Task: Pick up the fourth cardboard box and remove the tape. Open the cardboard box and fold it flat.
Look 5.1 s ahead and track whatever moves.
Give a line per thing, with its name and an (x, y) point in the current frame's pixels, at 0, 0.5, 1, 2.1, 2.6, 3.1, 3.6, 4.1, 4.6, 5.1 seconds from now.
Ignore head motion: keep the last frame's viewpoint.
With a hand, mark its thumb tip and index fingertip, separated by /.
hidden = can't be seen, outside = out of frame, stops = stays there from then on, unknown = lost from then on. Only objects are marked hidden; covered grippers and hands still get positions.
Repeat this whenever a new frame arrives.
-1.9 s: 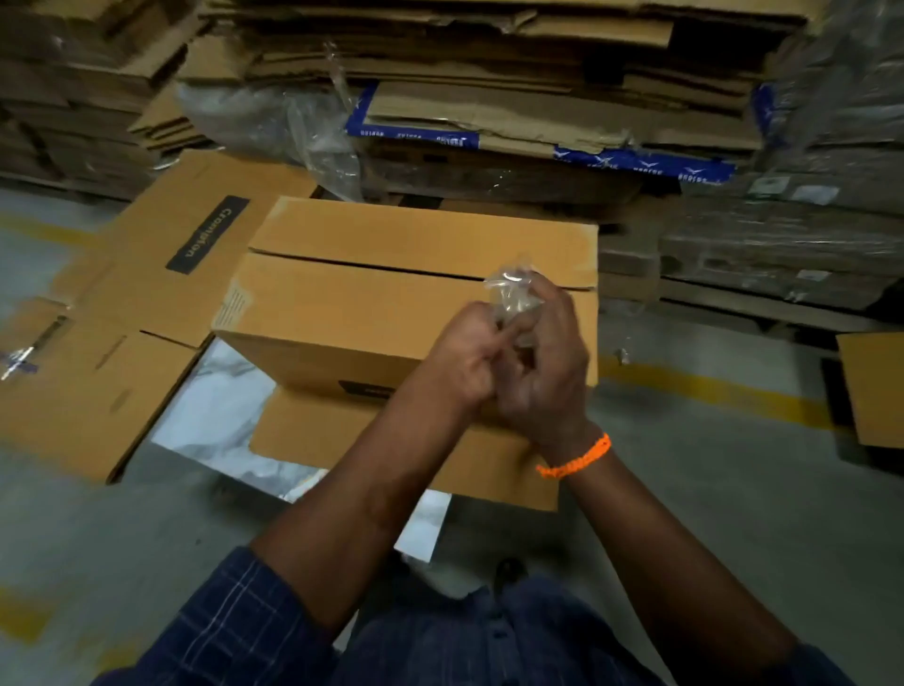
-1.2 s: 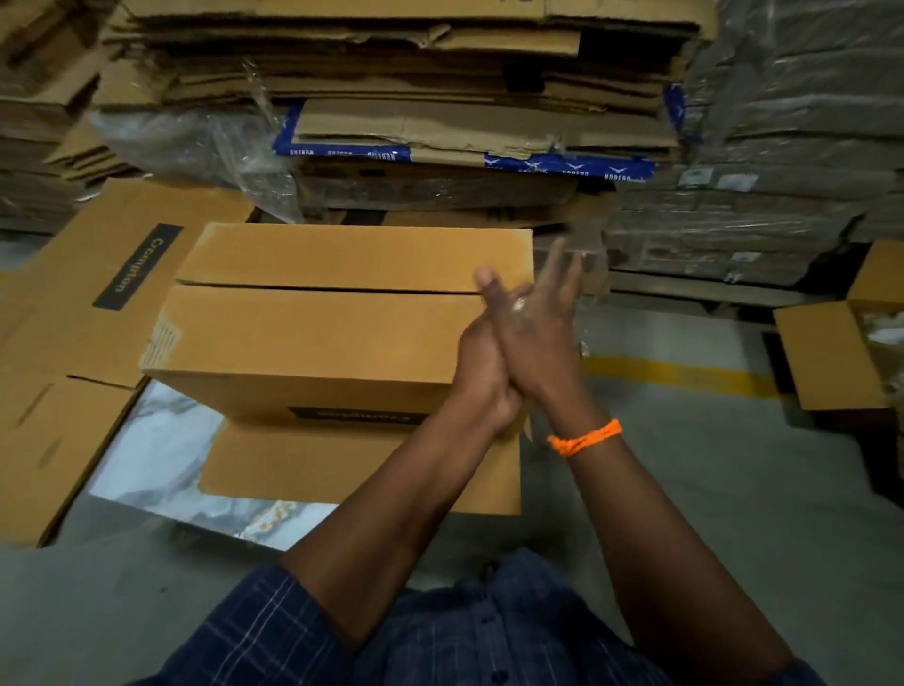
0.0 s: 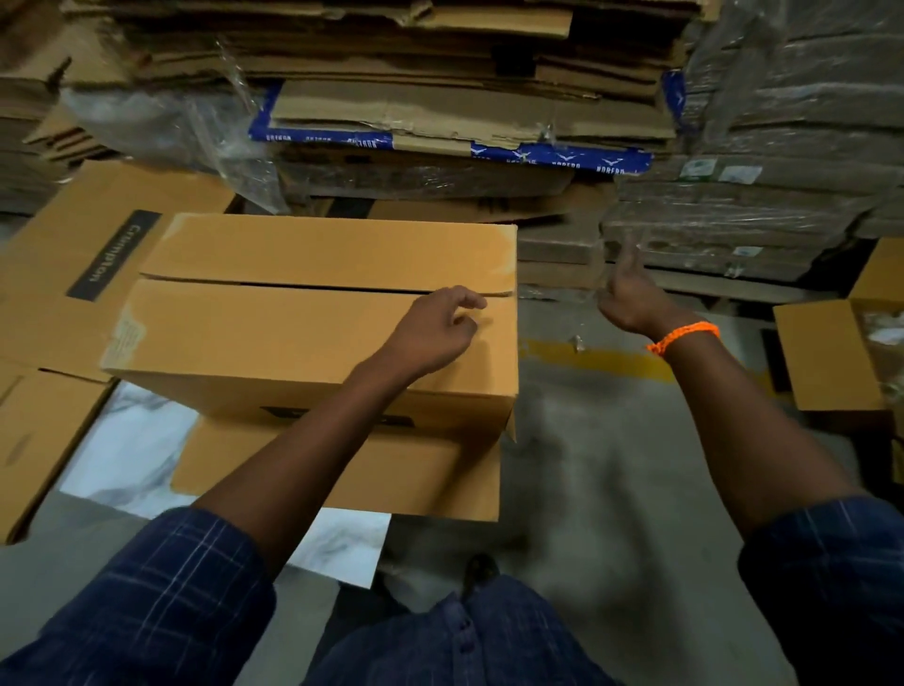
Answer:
brown Crompton cardboard box: (318, 332) (314, 327) (300, 331) (335, 360) (342, 341) (319, 312) (309, 306) (314, 318) (339, 343) (301, 326)
left hand: (474, 318)/(485, 303) (474, 350)/(456, 285) (469, 336)/(464, 268) (333, 363)/(328, 338) (218, 339)/(181, 285) outside outside outside (76, 283)/(26, 226) (390, 352)/(386, 319)
right hand: (601, 299)/(628, 236) (612, 284)/(622, 253) (563, 286)/(558, 268) (390, 284)/(433, 202) (326, 314)/(355, 271) (184, 275)/(207, 301) (166, 236)/(155, 295) (144, 243)/(156, 291) (303, 340)/(326, 309) (485, 278)/(477, 245)

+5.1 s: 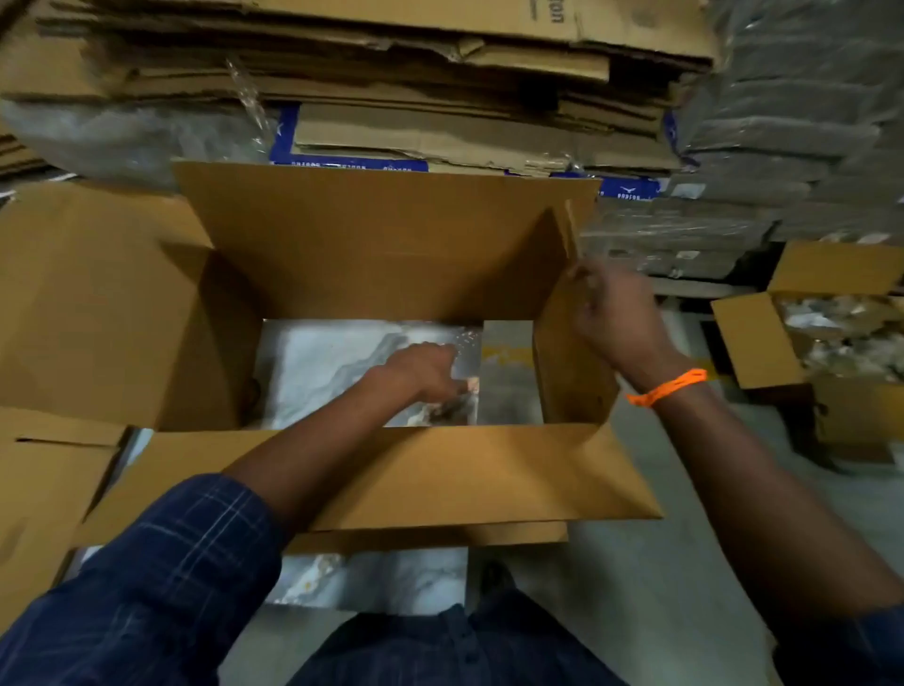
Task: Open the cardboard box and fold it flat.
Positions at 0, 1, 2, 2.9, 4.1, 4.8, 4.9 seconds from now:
brown Crompton cardboard box: (388, 368) (389, 373) (430, 442) (233, 393) (151, 435) (199, 409) (199, 407)
left hand: (474, 384)/(452, 350) (343, 475)/(214, 525) (275, 377)/(328, 379) outside outside outside outside
right hand: (586, 311)/(573, 279) (549, 255)/(551, 257) (410, 504)/(361, 441) outside/(127, 472) (4, 512)/outside (53, 462)/(107, 427) (51, 476)/(128, 443)

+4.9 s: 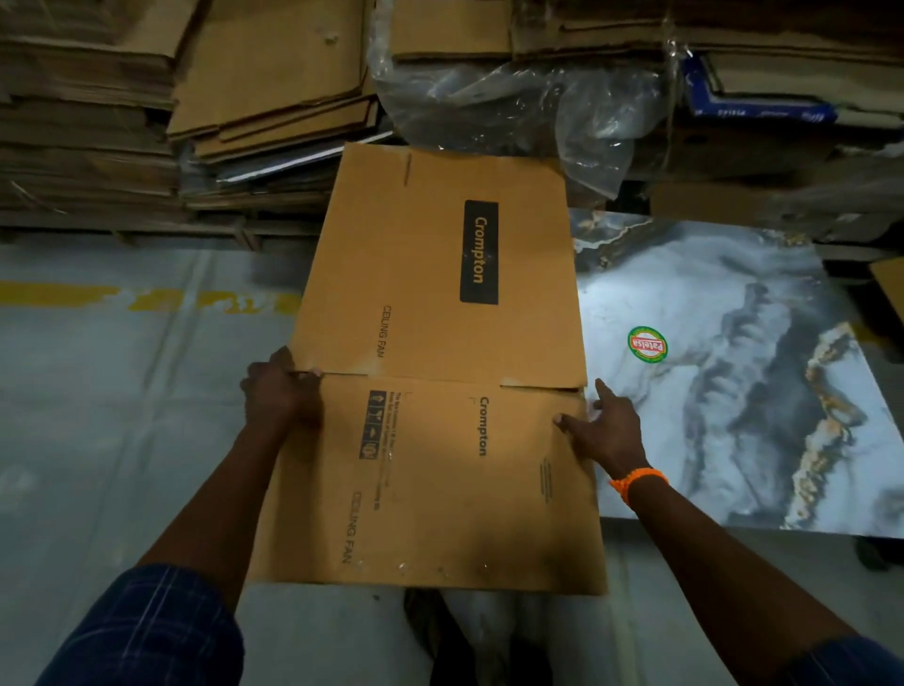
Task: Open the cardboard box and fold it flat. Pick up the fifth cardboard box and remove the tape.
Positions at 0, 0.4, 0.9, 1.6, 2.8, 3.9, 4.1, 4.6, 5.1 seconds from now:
brown Crompton cardboard box: (441, 375) (481, 378) (588, 464) stops
brown Crompton cardboard box: hidden hidden hidden outside outside hidden hidden hidden (855, 359)
left hand: (323, 371)/(294, 363) (454, 424)/(436, 383) (900, 401)/(886, 365) outside outside unknown
right hand: (554, 416)/(596, 385) (592, 471)/(607, 434) outside outside outside unknown

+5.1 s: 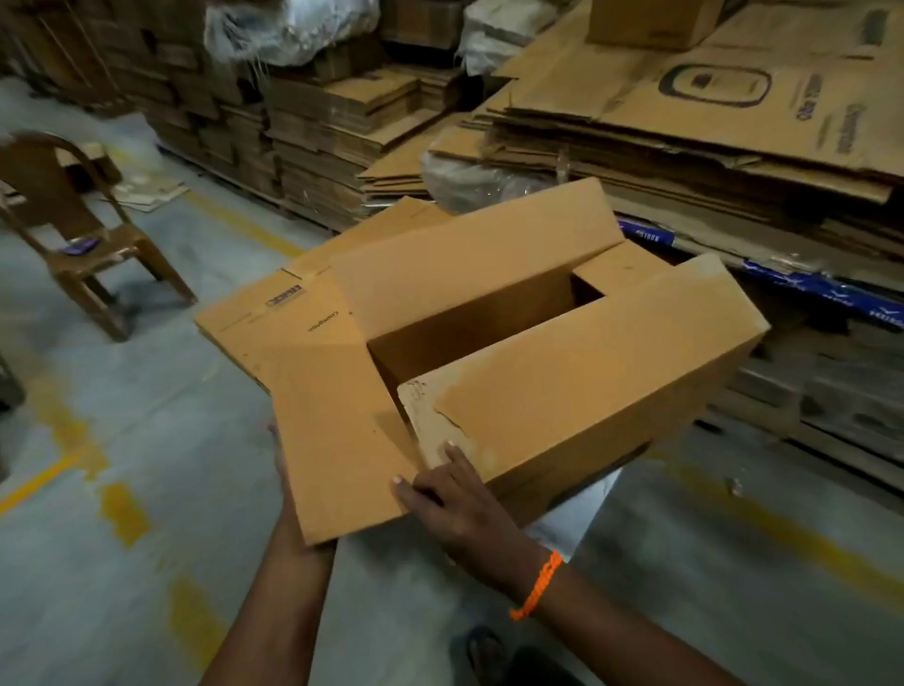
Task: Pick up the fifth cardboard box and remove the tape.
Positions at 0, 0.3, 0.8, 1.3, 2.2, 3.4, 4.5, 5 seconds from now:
brown Crompton cardboard box: (516, 368) (520, 329) (523, 315) (488, 306) (521, 310) (505, 209) (451, 190) (405, 197)
left hand: (270, 428)/(346, 406) (319, 337)/(310, 329) (352, 236)/(328, 237) (406, 196)/(422, 205) (556, 332)/(552, 348) (510, 145)/(552, 109) (303, 127)/(373, 157) (252, 63)/(326, 102)
right hand: (434, 483)/(411, 462) (401, 398)/(392, 324) (507, 318)/(536, 250) (438, 372)/(432, 352) (667, 338)/(680, 318) (651, 257)/(691, 245) (514, 177)/(621, 74) (434, 149)/(485, 54)

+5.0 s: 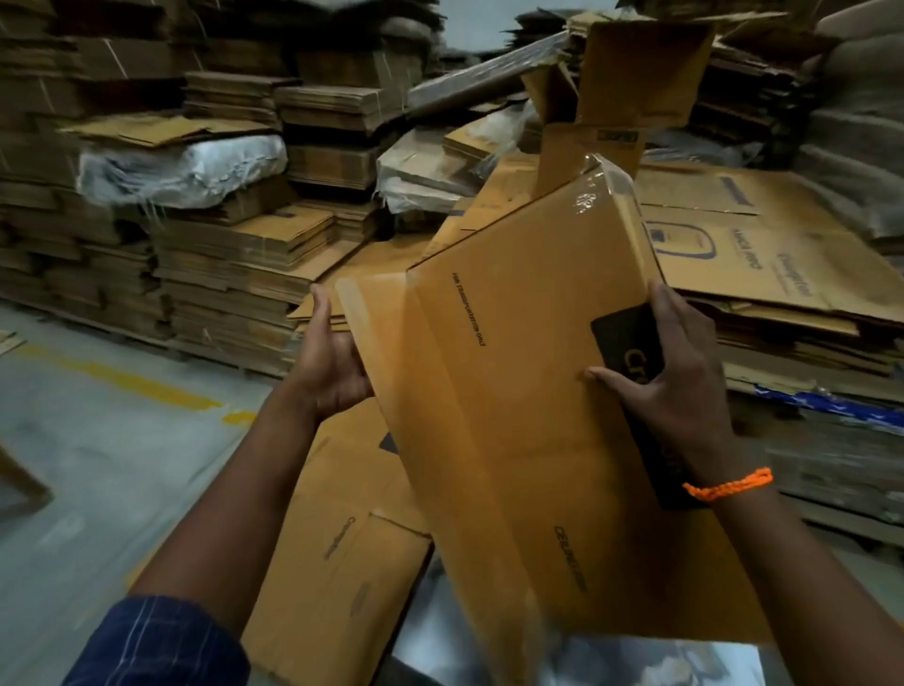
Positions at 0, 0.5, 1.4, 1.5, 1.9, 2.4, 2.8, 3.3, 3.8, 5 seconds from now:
brown Crompton cardboard box: (551, 424) (481, 414) (496, 461) (498, 459) (525, 450) (569, 438) (534, 439) (524, 445) (525, 453) (533, 451)
strip of clear packing tape: (600, 184) (509, 231) (526, 406) (524, 404) (520, 403) (520, 403) (520, 403) (520, 403) (537, 412) (654, 400)
left hand: (325, 284)/(409, 314) (338, 356)/(323, 340) (420, 406)/(405, 382) (507, 421)/(499, 395) (642, 462)/(634, 433) (680, 464)/(652, 413) (670, 463)/(652, 418) (648, 462)/(659, 437) (658, 466)/(667, 452) (661, 402)/(665, 412)
right hand: (591, 373)/(655, 283) (521, 389)/(520, 298) (472, 498)/(464, 444) (516, 505)/(512, 454) (697, 519)/(712, 495) (695, 447)/(678, 463) (681, 438)/(685, 442) (674, 473)/(696, 457) (689, 529)/(689, 514) (673, 474)/(702, 440)

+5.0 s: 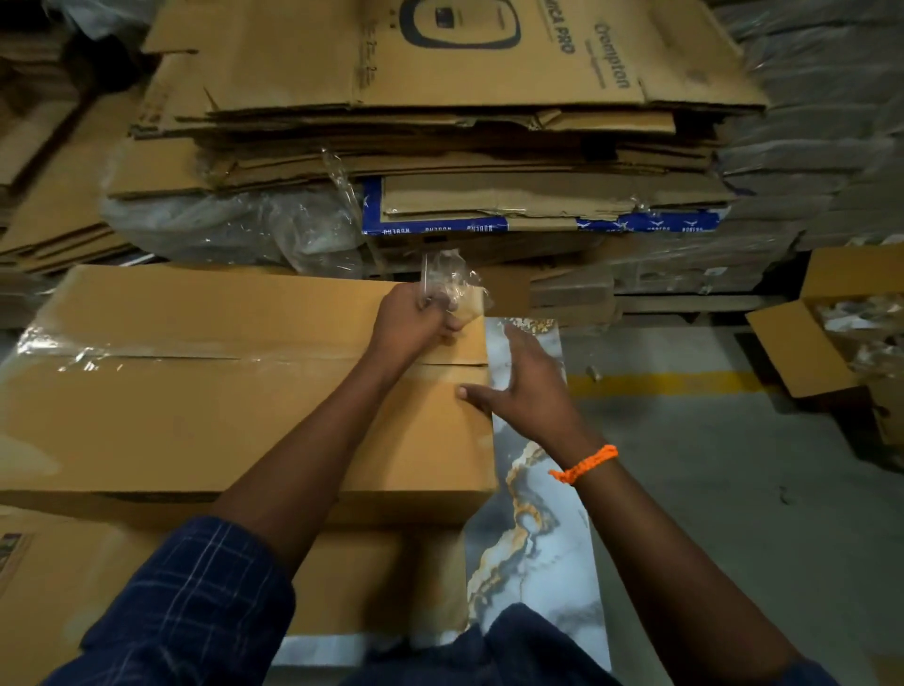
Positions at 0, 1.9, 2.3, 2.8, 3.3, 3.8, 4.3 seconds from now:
brown Crompton cardboard box: (254, 438) (261, 434) (251, 442) (251, 443) (231, 431) (224, 430) (141, 444)
strip of clear packing tape: (446, 286) (288, 145) (220, 301) (140, 365) outside outside outside
left hand: (443, 294)/(452, 305) (235, 101)/(278, 121) (144, 228)/(192, 285) (71, 355)/(66, 314) outside outside outside
right hand: (460, 391)/(498, 329) (431, 385)/(461, 289) (269, 377)/(288, 334) (86, 324)/(83, 318) (134, 415)/(144, 347) (69, 420)/(55, 338) outside

